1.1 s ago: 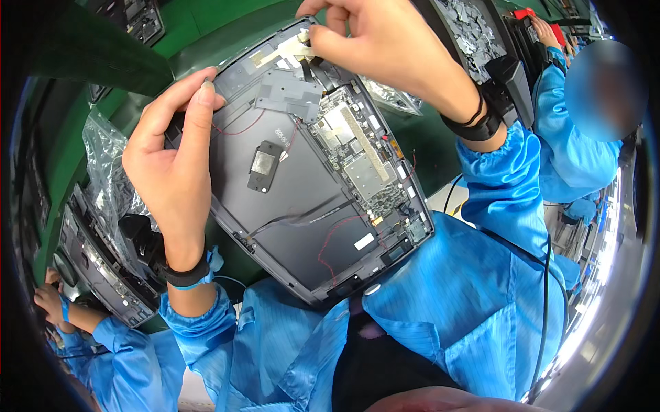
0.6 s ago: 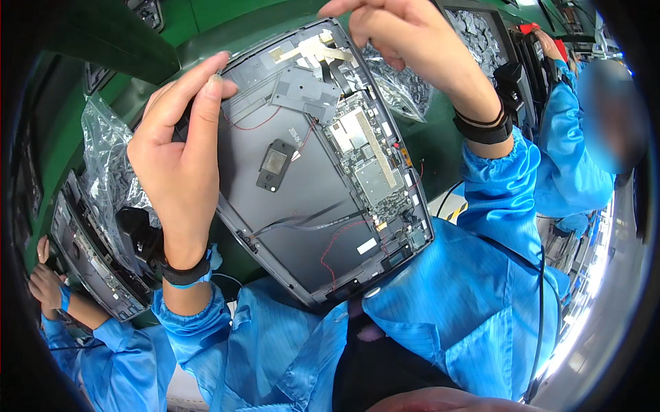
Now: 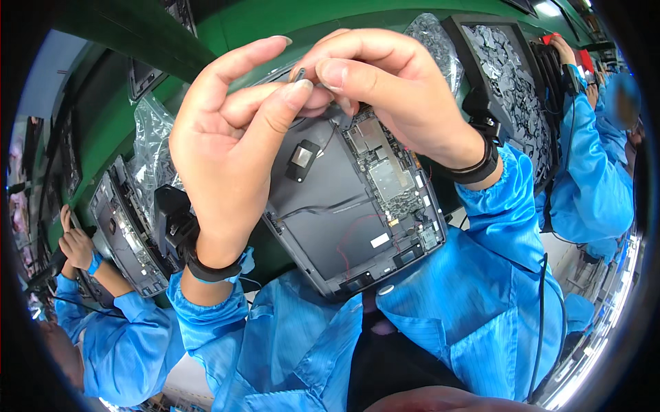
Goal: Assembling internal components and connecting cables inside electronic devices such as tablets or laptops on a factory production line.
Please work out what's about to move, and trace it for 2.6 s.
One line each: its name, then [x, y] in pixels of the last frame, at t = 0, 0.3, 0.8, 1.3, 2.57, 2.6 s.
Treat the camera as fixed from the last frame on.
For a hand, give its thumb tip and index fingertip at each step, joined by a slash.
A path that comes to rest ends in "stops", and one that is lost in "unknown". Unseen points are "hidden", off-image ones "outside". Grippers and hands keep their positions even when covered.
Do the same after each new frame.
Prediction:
small dark gray strip: [299, 75] [320, 83] [320, 64] [321, 56] hidden hidden
left hand: [298, 89]/[276, 40] [318, 93]/[285, 34] [297, 76]/[295, 64] [306, 64]/[302, 54] [301, 70]/[305, 51] [296, 72]/[305, 46]
right hand: [327, 75]/[300, 69] [338, 64]/[307, 72] [352, 58]/[348, 40] [360, 64]/[365, 56] [340, 55]/[336, 48] [342, 53]/[338, 47]

